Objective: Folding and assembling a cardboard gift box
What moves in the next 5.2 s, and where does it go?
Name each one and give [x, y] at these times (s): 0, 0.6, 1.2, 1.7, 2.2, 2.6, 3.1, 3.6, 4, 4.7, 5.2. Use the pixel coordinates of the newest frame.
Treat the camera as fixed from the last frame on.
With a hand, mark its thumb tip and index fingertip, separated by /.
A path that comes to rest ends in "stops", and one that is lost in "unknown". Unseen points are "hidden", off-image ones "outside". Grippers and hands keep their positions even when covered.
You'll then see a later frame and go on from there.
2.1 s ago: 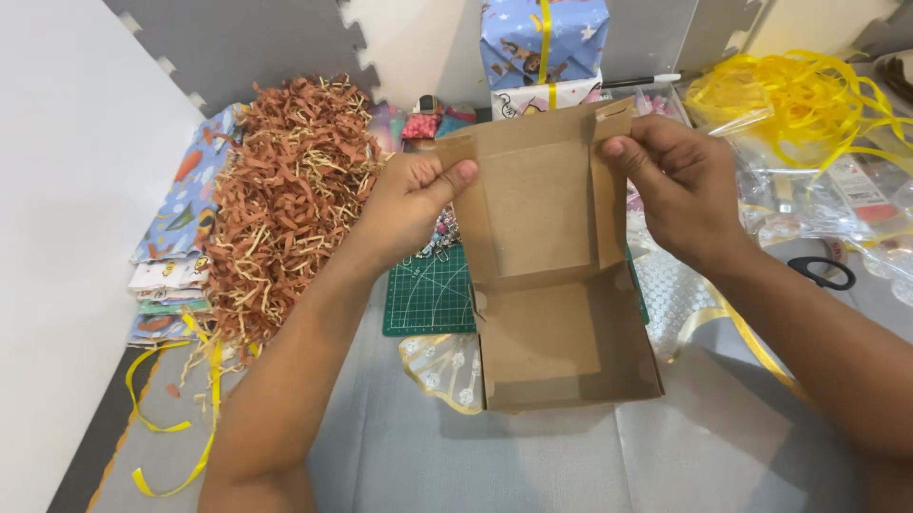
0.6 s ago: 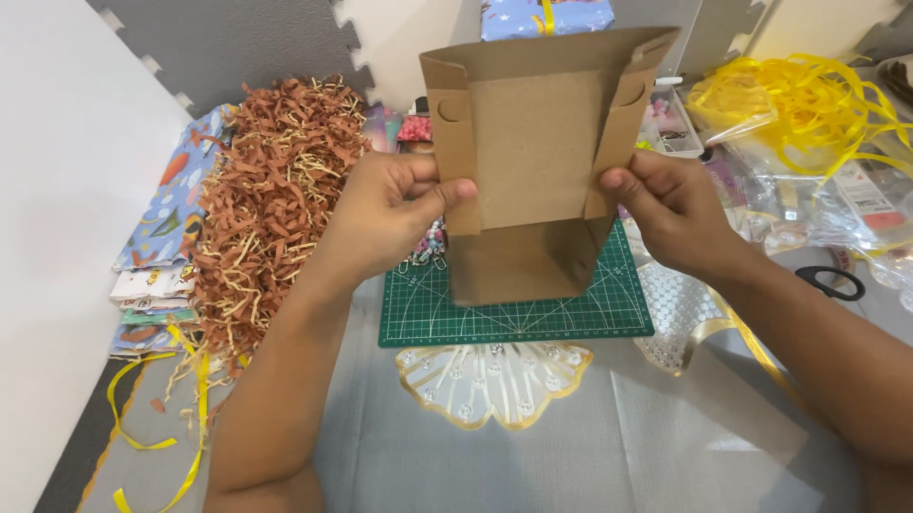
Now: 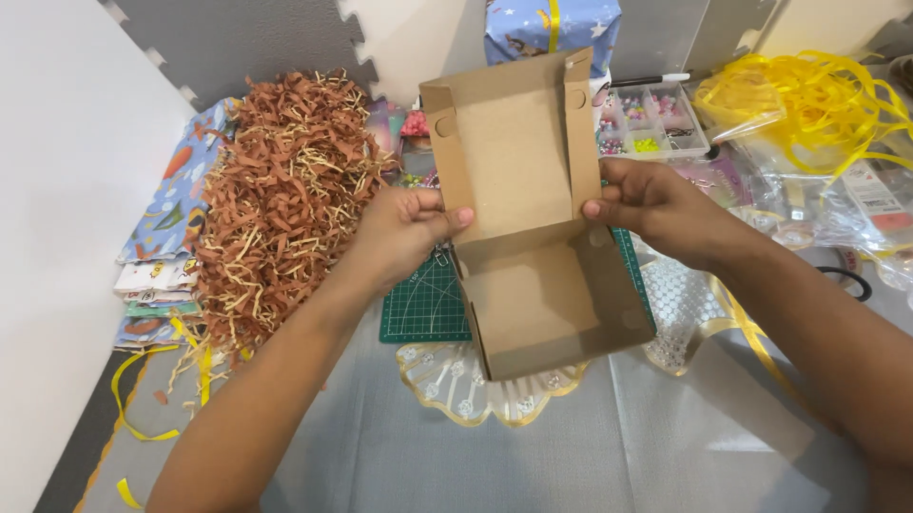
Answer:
brown cardboard gift box: [532, 228] [524, 279] [538, 316] [542, 309] [537, 303] [536, 303] [533, 306] [538, 317] [551, 375] [530, 338] [517, 306]
left hand: [479, 211]/[480, 209] [475, 264]/[476, 283] [464, 260]/[471, 263] [454, 243]/[449, 173] [464, 251]/[471, 195] [447, 236]/[444, 208] [394, 244]/[454, 237] [470, 254]/[448, 228] [532, 310]/[532, 305] [460, 260]/[471, 285] [411, 232]/[434, 251]
right hand: [579, 211]/[558, 188] [583, 213]/[573, 218] [599, 210]/[586, 212] [584, 228]/[617, 149] [608, 212]/[606, 155] [633, 185]/[635, 168] [639, 181]/[603, 187] [591, 223]/[633, 209] [591, 297]/[552, 290] [560, 241]/[587, 257] [598, 195]/[598, 207]

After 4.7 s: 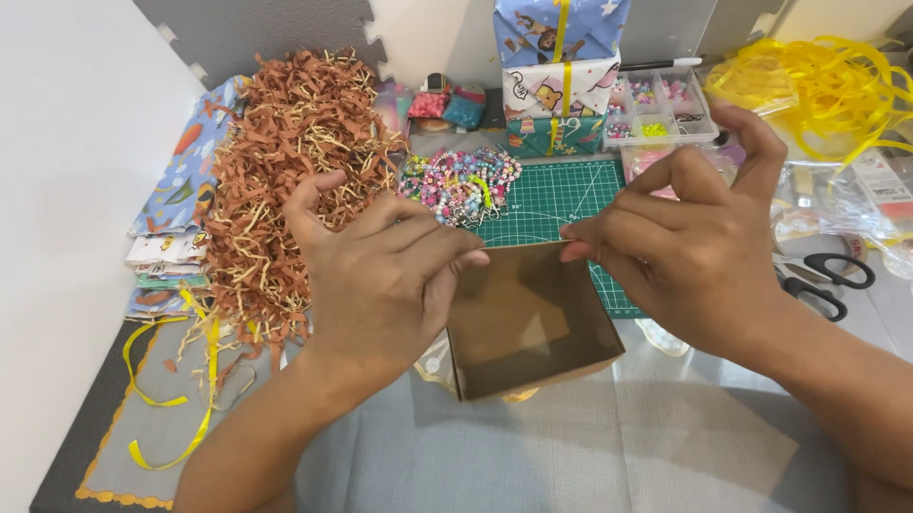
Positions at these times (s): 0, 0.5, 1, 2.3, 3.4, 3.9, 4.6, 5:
brown cardboard gift box: [531, 311] [519, 281] [530, 266] [516, 250] [542, 214] [535, 229] [548, 243] [557, 240]
left hand: [464, 233]/[474, 257] [416, 206]/[438, 224] [440, 215]/[431, 201] [438, 216]/[426, 167] [457, 281]/[466, 222] [461, 291]/[453, 285] [470, 301]/[456, 292] [494, 329]/[487, 321]
right hand: [563, 217]/[589, 233] [603, 172]/[602, 185] [608, 167]/[627, 161] unknown

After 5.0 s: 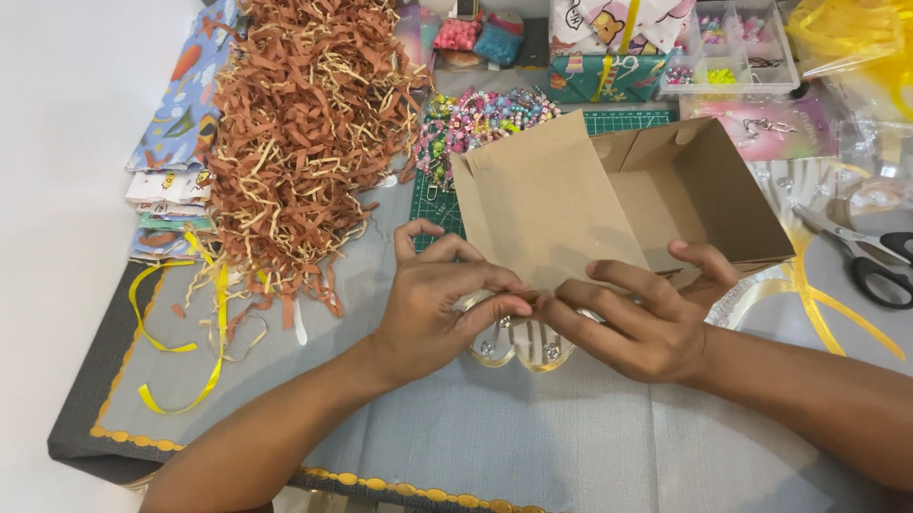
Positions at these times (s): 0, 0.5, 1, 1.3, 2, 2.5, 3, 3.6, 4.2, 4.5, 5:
brown cardboard gift box: [611, 207] [616, 226] [611, 212] [611, 211] [608, 211] [612, 211] [624, 226] [617, 218] [615, 215] [617, 214] [619, 209]
left hand: [527, 302]/[521, 292] [530, 303]/[531, 302] [519, 305]/[529, 304] [527, 310]/[526, 305] [520, 303]/[519, 293] [518, 312]/[517, 310] [522, 326]/[528, 328] [523, 322]/[539, 313] [534, 355]/[539, 302] [528, 328]/[520, 311] [531, 319]/[522, 309]
right hand: [547, 310]/[544, 302] [551, 365]/[564, 367] [542, 330]/[565, 342] [539, 322]/[580, 347] [535, 350]/[538, 348] [536, 327]/[543, 326] [551, 356]/[572, 366] [534, 333]/[561, 353] [533, 326]/[545, 331] [531, 320]/[544, 325] [539, 302]/[572, 307]

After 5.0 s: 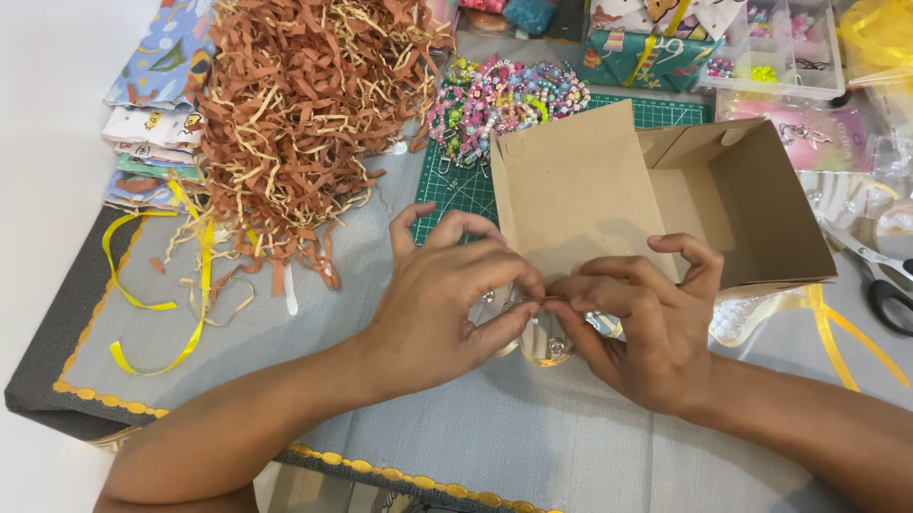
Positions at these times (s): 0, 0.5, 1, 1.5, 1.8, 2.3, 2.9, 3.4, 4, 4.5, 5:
brown cardboard gift box: [653, 202] [649, 210] [646, 225] [589, 242] [598, 276] [580, 247] [584, 266] [649, 308] [581, 285] [632, 277] [659, 270]
left hand: [541, 311]/[533, 299] [488, 294]/[516, 294] [542, 305]/[532, 316] [429, 258]/[434, 280] [451, 215]/[443, 253] [417, 149]/[442, 179] [609, 136]/outside [704, 116]/[796, 123] [655, 124]/[693, 162] [785, 204]/[712, 212] [735, 160]/[719, 167]
right hand: [551, 293]/[588, 302] [538, 313]/[557, 289] [555, 314]/[578, 311] [734, 194]/[755, 148] [704, 140]/[670, 141] [645, 202]/[676, 207] [670, 229]/[684, 208] [749, 149]/[764, 162] [683, 165]/[704, 172] [766, 162]/[773, 170] [769, 153]/[786, 158]

